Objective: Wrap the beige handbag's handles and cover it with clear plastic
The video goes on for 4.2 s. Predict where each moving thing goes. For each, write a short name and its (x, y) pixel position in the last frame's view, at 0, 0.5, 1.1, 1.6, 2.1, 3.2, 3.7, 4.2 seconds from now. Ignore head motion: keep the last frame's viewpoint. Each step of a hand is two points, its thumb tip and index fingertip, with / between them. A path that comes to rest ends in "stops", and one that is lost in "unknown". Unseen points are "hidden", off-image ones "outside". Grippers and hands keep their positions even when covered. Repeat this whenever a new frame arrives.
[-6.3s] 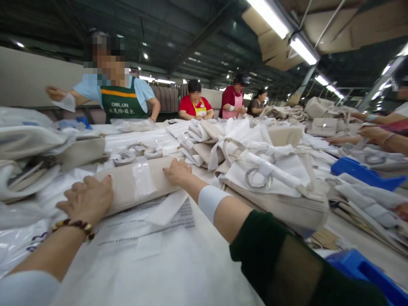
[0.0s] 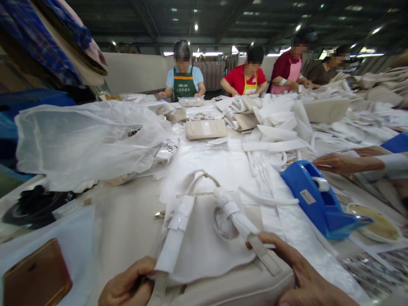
beige handbag with coiled straps: (214, 255) (215, 257) (214, 257) (217, 264) (215, 261) (220, 239) (222, 226) (223, 216)
right hand: outside/(252, 245) (279, 296)/(257, 245) (243, 240)/(247, 244) (245, 240)/(247, 233) (245, 240)/(247, 236) (244, 247)/(245, 236) (303, 246)/(300, 233) (384, 218)/(373, 211)

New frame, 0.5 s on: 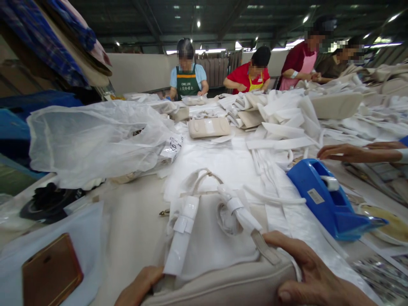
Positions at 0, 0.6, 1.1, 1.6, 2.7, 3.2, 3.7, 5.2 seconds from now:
beige handbag with coiled straps: (217, 255) (216, 255) (220, 261) (217, 259) (222, 237) (224, 224) (225, 214) (228, 205)
right hand: (282, 295)/(260, 243) (246, 238)/(250, 242) (247, 238)/(250, 232) (248, 239)/(249, 234) (246, 245)/(247, 235) (307, 245)/(305, 232) (394, 218)/(382, 210) (278, 181)/(276, 184)

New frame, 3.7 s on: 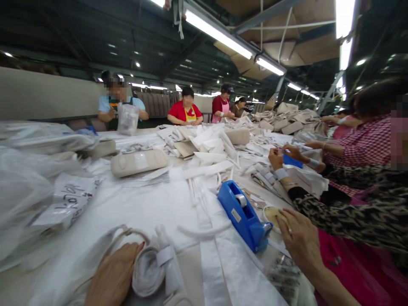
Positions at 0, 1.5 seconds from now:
beige handbag with coiled straps: (153, 281) (158, 264)
right hand: (273, 218)/(269, 213) (211, 207)/(211, 210)

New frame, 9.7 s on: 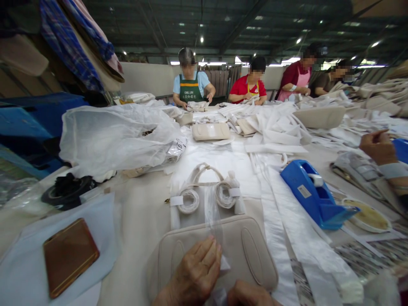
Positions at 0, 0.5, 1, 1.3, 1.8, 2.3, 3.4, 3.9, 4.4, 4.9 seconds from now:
clear plastic strip: (213, 226) (215, 228) (214, 230) (213, 229) (213, 220) (212, 218) (219, 221) (220, 222) (221, 229) (219, 221)
left hand: (218, 265)/(225, 251) (219, 273)/(225, 260) (221, 282)/(226, 278) (219, 279)/(227, 276) (216, 255)/(223, 243) (220, 259)/(223, 244) (221, 273)/(227, 246) (227, 284)/(226, 244) (220, 270)/(227, 248) (217, 275)/(223, 270)

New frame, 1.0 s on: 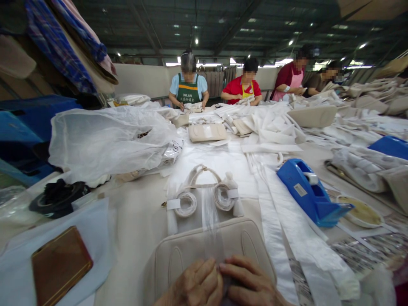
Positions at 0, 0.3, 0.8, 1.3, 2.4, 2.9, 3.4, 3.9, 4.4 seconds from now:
beige handbag with coiled straps: (210, 240) (209, 239) (211, 237) (212, 237) (215, 242) (218, 243) (217, 245) (214, 242) (215, 238)
clear plastic strip: (211, 234) (210, 233) (210, 223) (209, 221) (216, 224) (217, 225) (218, 232) (216, 223) (218, 225)
left hand: (219, 287)/(224, 283) (217, 285)/(225, 280) (214, 259)/(220, 246) (217, 263)/(220, 248) (219, 278)/(225, 249) (225, 289)/(224, 247) (218, 274)/(224, 251) (215, 280)/(221, 274) (214, 277)/(219, 278)
right hand: (232, 303)/(228, 297) (230, 298)/(224, 286) (230, 291)/(223, 292) (233, 223)/(229, 221) unknown

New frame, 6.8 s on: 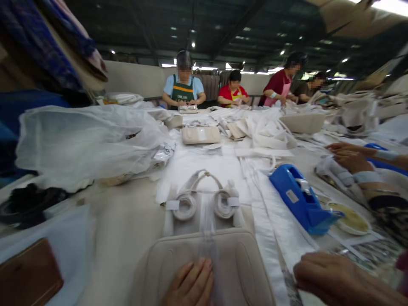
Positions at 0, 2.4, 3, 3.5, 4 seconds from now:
beige handbag with coiled straps: (204, 247) hidden hidden (200, 250) (191, 250)
clear plastic strip: (207, 234) hidden hidden (204, 236) (203, 251)
piece of clear tape: hidden (323, 199) (336, 235) (269, 241) (197, 247)
right hand: (300, 285)/(302, 296) (325, 199)/(320, 205) (337, 235)/(338, 247) (251, 279)/(254, 288) (208, 249)/(213, 250)

